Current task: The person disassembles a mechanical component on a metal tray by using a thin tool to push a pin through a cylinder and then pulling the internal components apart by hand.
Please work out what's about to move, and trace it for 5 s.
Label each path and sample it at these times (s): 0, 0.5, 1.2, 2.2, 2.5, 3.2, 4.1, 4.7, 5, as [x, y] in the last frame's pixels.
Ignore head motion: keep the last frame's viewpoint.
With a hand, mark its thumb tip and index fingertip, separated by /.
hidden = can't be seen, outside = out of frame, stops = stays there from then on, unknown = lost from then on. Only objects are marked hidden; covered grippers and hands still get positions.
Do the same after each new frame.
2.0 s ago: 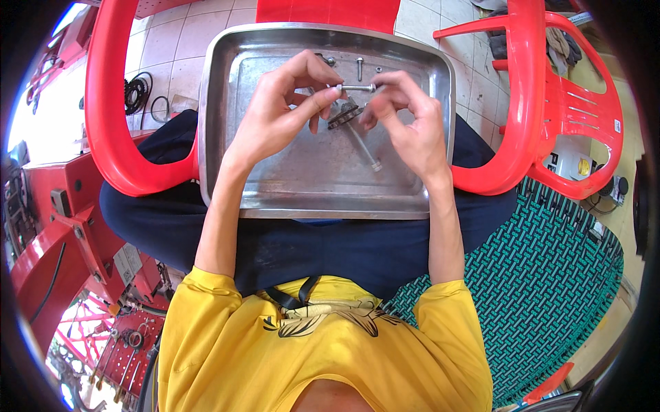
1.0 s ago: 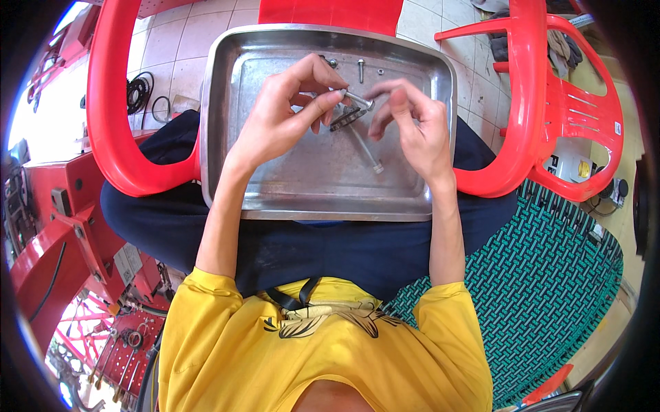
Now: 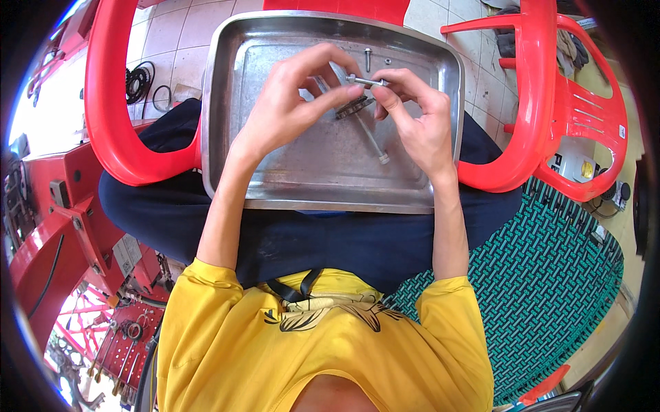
small silver hex nut: [352, 78] [353, 78] [354, 79] [359, 81] [359, 83] hidden [373, 90] stops
left hand: [354, 104]/[352, 72] [352, 86]/[354, 68] [354, 91]/[351, 68] [354, 88]/[352, 78] [351, 83]/[345, 78] [356, 95]/[354, 87] stops

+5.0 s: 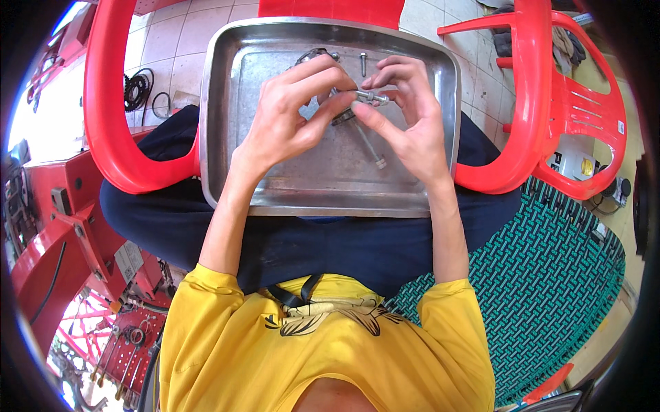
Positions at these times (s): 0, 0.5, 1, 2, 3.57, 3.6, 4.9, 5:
silver hex bolt: [366, 96] [364, 95] [362, 96] [361, 89] [360, 92] [359, 90] [314, 61] [315, 60]
left hand: [347, 99]/[348, 92] [347, 100]/[348, 92] [343, 96]/[348, 90] [341, 91]/[344, 86] [348, 94]/[340, 88] [350, 94]/[341, 86] [333, 62]/[321, 58] [333, 61]/[321, 57]
right hand: [359, 100]/[367, 84] [356, 103]/[366, 86] [366, 96]/[366, 83] [366, 94]/[369, 82] [361, 100]/[370, 88] [362, 99]/[371, 88] [379, 103]/[384, 91] [376, 104]/[381, 93]

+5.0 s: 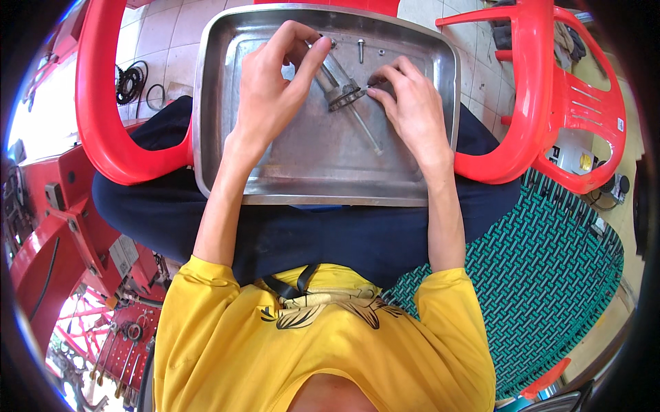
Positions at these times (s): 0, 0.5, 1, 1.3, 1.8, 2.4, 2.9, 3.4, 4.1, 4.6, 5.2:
silver hex bolt: [310, 44] [354, 47] [354, 47] [354, 47] [358, 54] [367, 52] [374, 52] [351, 53] [360, 53] [368, 54] [359, 66]
small silver hex nut: [366, 88] [359, 69] [349, 69] hidden hidden hidden hidden hidden hidden [336, 60] [341, 68]
left hand: [329, 45]/[317, 42] [349, 79]/[349, 72] [345, 71]/[346, 70] [320, 50]/[326, 46] [317, 50]/[320, 38] [321, 52]/[322, 40] [329, 61]/[330, 46] [340, 65]/[337, 45] [344, 91]/[345, 79] [337, 69]/[330, 49] [341, 77]/[335, 50]
right hand: [373, 91]/[378, 80] [362, 78]/[370, 62] [352, 80]/[354, 62] [353, 72]/[352, 54] [359, 71]/[361, 57] [367, 69]/[369, 50] [381, 67]/[392, 59] [357, 70]/[362, 64] [349, 77]/[357, 82] [379, 64]/[372, 58] [372, 68]/[374, 63]

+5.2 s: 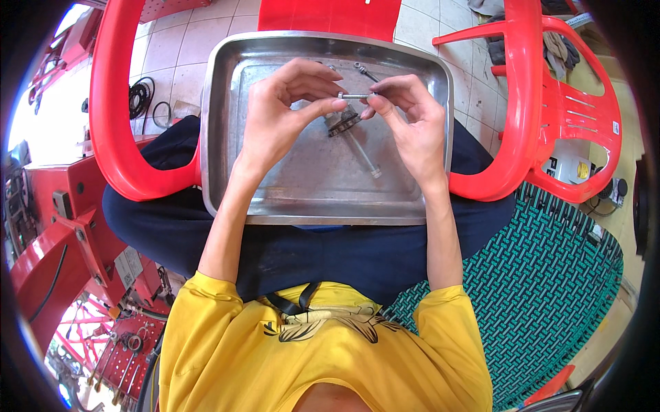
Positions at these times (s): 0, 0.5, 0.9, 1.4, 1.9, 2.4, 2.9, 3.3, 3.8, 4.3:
left hand: [341, 105]/[335, 78] [340, 103]/[324, 69] [339, 105]/[328, 73] [340, 105]/[327, 73] [339, 103]/[319, 72] [342, 105]/[312, 84] [343, 105]/[308, 87] stops
right hand: [369, 96]/[371, 91] [363, 103]/[369, 91] [363, 101]/[370, 96] [372, 95]/[367, 116] [356, 105]/[362, 96] [360, 105]/[364, 98] [361, 105]/[359, 107] [359, 100]/[362, 104] [361, 103]/[358, 108] [358, 102]/[359, 98]

